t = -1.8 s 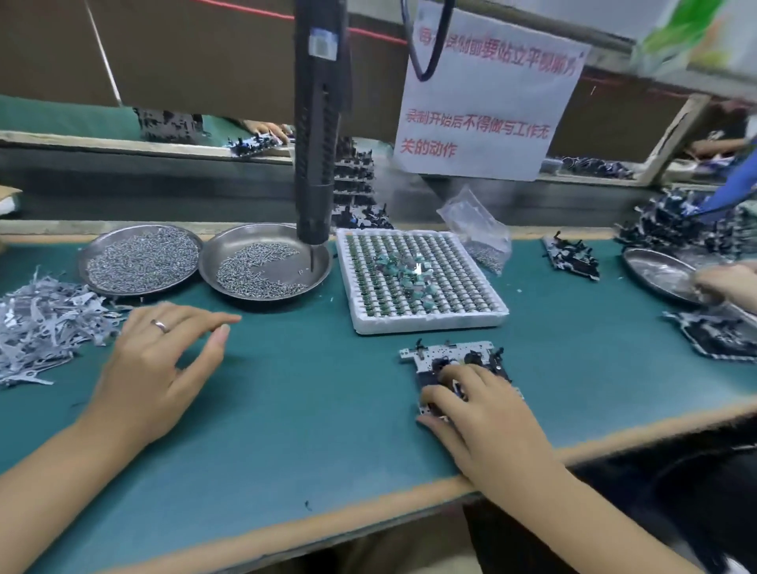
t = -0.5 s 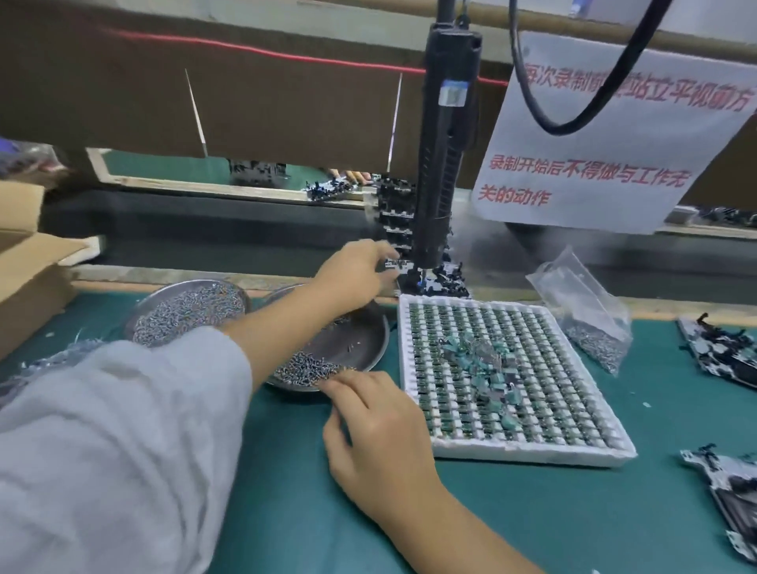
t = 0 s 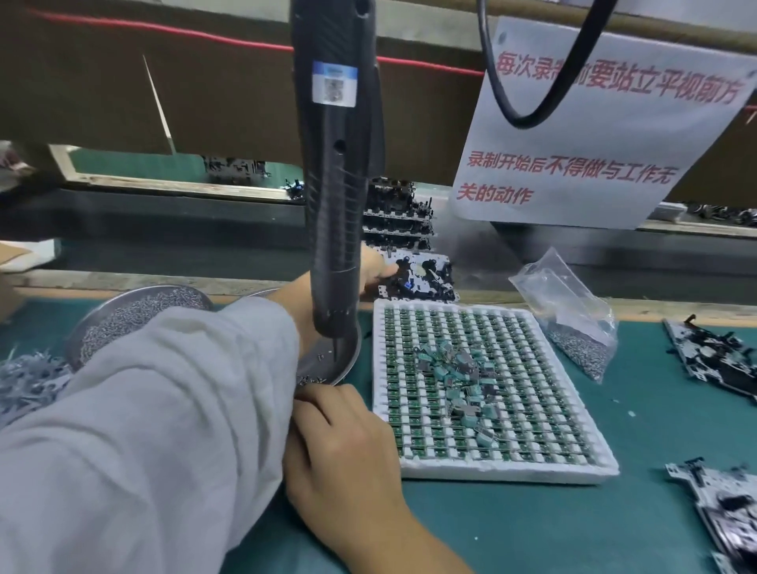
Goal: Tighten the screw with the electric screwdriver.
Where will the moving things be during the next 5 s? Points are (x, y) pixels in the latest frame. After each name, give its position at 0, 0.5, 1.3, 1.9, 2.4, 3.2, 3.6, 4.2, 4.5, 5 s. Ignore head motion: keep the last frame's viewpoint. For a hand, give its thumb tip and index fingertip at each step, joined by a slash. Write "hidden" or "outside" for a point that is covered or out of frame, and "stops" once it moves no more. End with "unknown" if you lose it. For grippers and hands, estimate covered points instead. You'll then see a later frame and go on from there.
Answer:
black and silver mechanism board: (414, 276) (280, 197) (164, 518) (165, 495) (158, 504) stops
white plastic lever: hidden hidden hidden (32, 410) (155, 441) (162, 434) (195, 423) (201, 448) (206, 458) (200, 466)
white plastic lever: hidden hidden hidden hidden hidden (61, 444) (55, 392) hidden hidden hidden
left hand: (395, 271)/(377, 272) (272, 203)/(271, 196) (95, 446)/(85, 444) (48, 376)/(48, 388) (128, 421)/(145, 431) (7, 421)/(67, 403) (78, 395)/(85, 385) (191, 471)/(204, 429) (189, 472)/(193, 457) (175, 480)/(182, 460)
right hand: (294, 422)/(293, 418) (298, 421)/(284, 384) (180, 570)/(188, 505) (201, 514)/(211, 466) (171, 445)/(168, 408) (182, 449)/(169, 440) (215, 428)/(197, 422) (216, 440)/(209, 401) (219, 448)/(219, 430) (216, 465)/(206, 440)

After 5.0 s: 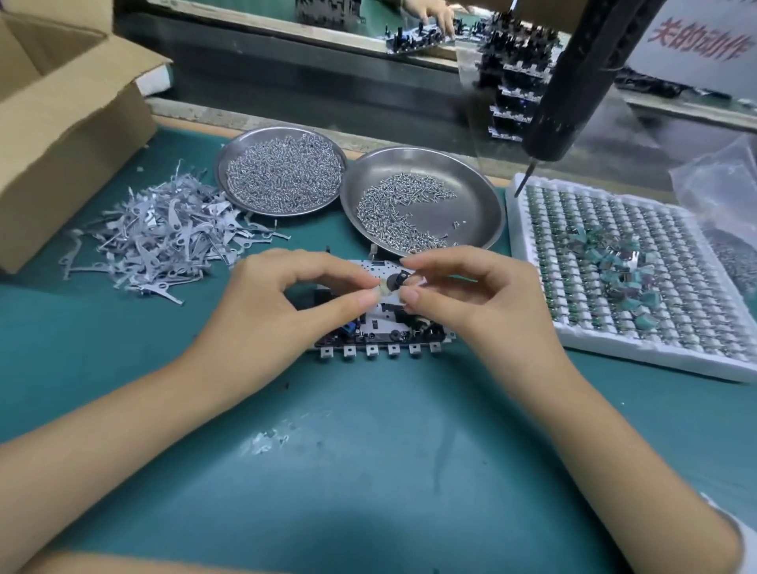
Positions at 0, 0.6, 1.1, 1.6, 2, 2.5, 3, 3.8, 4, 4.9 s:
white plastic lever: (396, 292) (387, 316) (380, 320) (376, 318) (381, 323) (381, 326) (404, 304) (410, 301) stops
left hand: (383, 299)/(386, 283) (384, 316)/(391, 301) (384, 318)/(388, 300) (381, 320)/(374, 298) (377, 323)/(378, 295) (375, 325)/(379, 299) (382, 327)/(384, 294) (302, 184)/(301, 182) (295, 171)/(295, 174) (289, 183)/(300, 163)
right hand: (399, 297)/(400, 270) (412, 317)/(387, 308) (393, 335)/(382, 313) (392, 333)/(381, 310) (404, 325)/(402, 328) (403, 325)/(399, 328) (419, 299)/(408, 307) (427, 283)/(416, 291) (426, 285)/(415, 293) (420, 287)/(411, 298)

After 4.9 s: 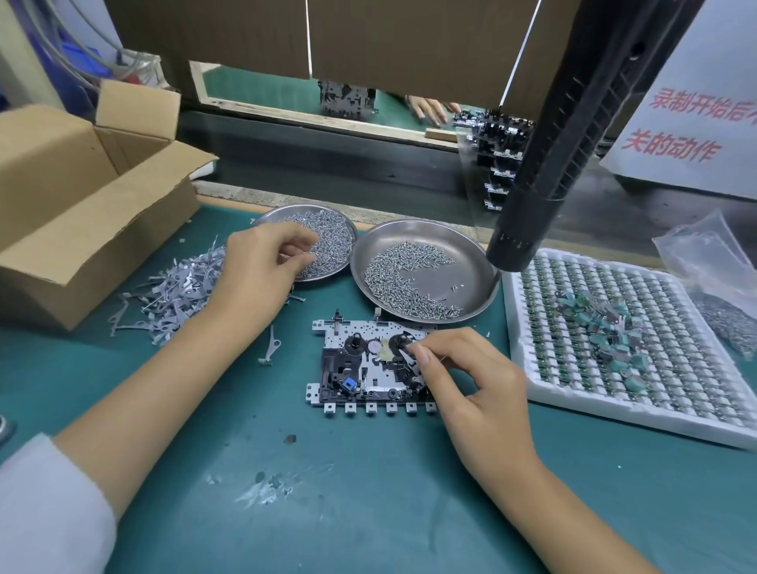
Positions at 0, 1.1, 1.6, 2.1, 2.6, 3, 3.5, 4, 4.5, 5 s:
small green component: hidden hidden hidden hidden hidden hidden hidden (606, 351) (519, 302) (412, 321)
left hand: (306, 254)/(316, 238) (388, 300)/(388, 289) (398, 308)/(389, 277) (405, 317)/(406, 287) (402, 316)/(403, 288) (404, 317)/(405, 289) (390, 304)/(396, 286) (390, 296)/(393, 289) (397, 308)/(401, 292) (404, 319)/(407, 295)
right hand: (417, 348)/(409, 358) (439, 282)/(433, 288) (402, 309)/(392, 303) (409, 315)/(402, 311) (408, 309)/(395, 307) (407, 312)/(399, 309) (544, 306)/(538, 305) (616, 359)/(604, 346) (528, 295)/(523, 282) (424, 322)/(420, 308)

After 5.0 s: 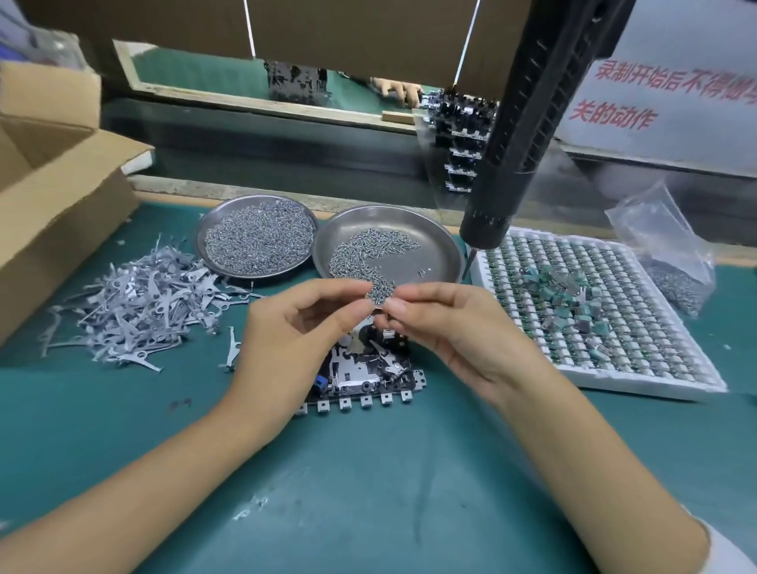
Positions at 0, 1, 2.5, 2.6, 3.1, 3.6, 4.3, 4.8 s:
black electric screwdriver: (532, 116) (532, 116) (532, 116) (532, 116) (532, 116) (544, 45) (460, 166) (458, 175)
small green component: (381, 310) (377, 297) (341, 379) (341, 381) (354, 377) (355, 375) (347, 379) (345, 380)
left hand: (372, 309)/(374, 283) (374, 309)/(378, 290) (343, 384)/(355, 342) (347, 393)/(358, 350) (361, 394)/(363, 368) (359, 395)/(369, 370) (356, 392)/(357, 371) (357, 392)/(358, 371)
right hand: (393, 309)/(389, 295) (386, 306)/(369, 287) (354, 387)/(344, 374) (353, 386)/(346, 371) (493, 248)/(531, 201) (451, 93)/(526, 49) (356, 213)/(402, 205) (360, 219)/(403, 209)

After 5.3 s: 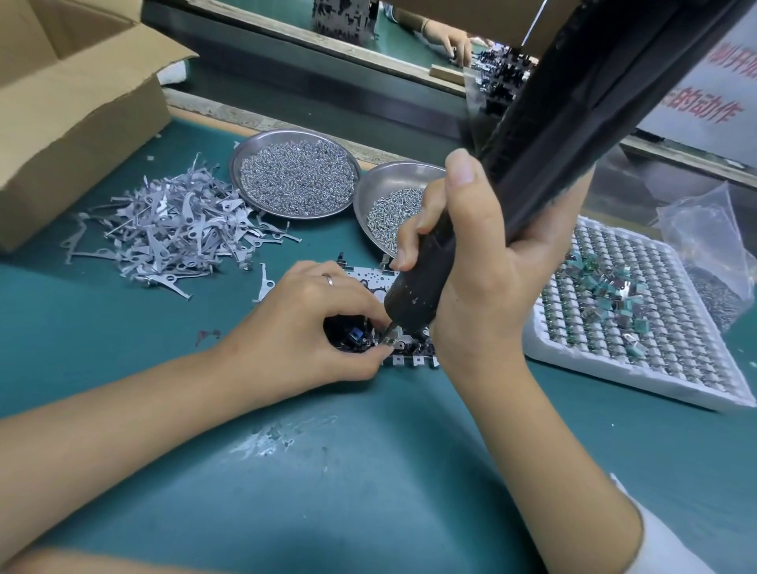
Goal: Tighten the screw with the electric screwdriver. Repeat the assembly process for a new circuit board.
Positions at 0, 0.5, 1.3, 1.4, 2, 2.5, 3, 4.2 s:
black and silver mechanism board: (376, 317) (376, 317) (376, 317) (376, 317) (376, 317) (370, 318) (404, 385) outside
black electric screwdriver: (556, 133) (555, 138) (575, 135) (593, 120) outside stops
left hand: (398, 350)/(393, 331) (392, 349)/(391, 332) (390, 349)/(399, 328) (392, 350)/(398, 325) (397, 347)/(403, 325) (352, 239)/(367, 240) (377, 266)/(386, 257) (510, 380)/(502, 357)
right hand: (448, 160)/(506, 145) (434, 165)/(502, 149) (485, 164)/(527, 132) (521, 209)/(577, 164) (428, 292)/(419, 282) (332, 344)/(359, 285) (349, 422)/(404, 384) outside

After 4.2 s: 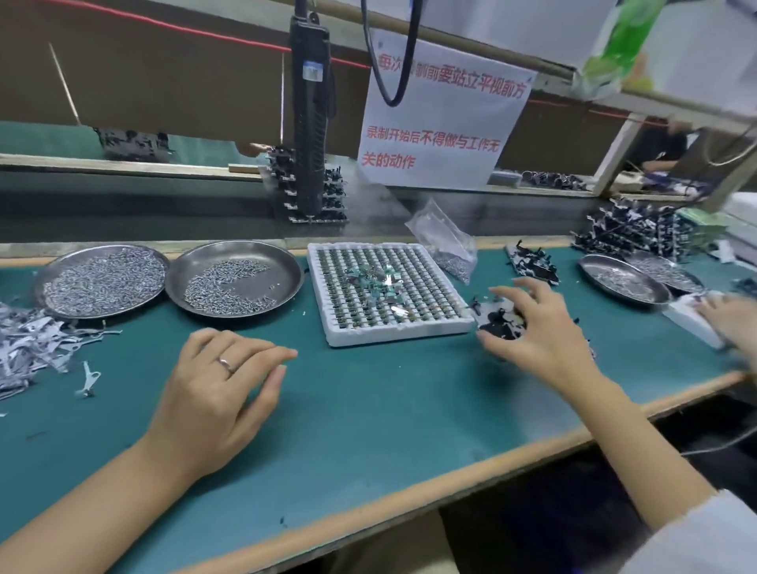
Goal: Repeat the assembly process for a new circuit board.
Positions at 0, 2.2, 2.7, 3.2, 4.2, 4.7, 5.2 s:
black and silver mechanism board: hidden hidden hidden (314, 164) (210, 370) (215, 364) (215, 364)
white plastic lever: (88, 380) hidden hidden hidden hidden (127, 383) (232, 360)
right hand: (481, 333)/(490, 290) (274, 288)/(279, 263) (276, 293)/(275, 264) (278, 294)/(281, 260) (212, 402)/(200, 366) (227, 340)/(209, 337) (235, 354)/(223, 344)

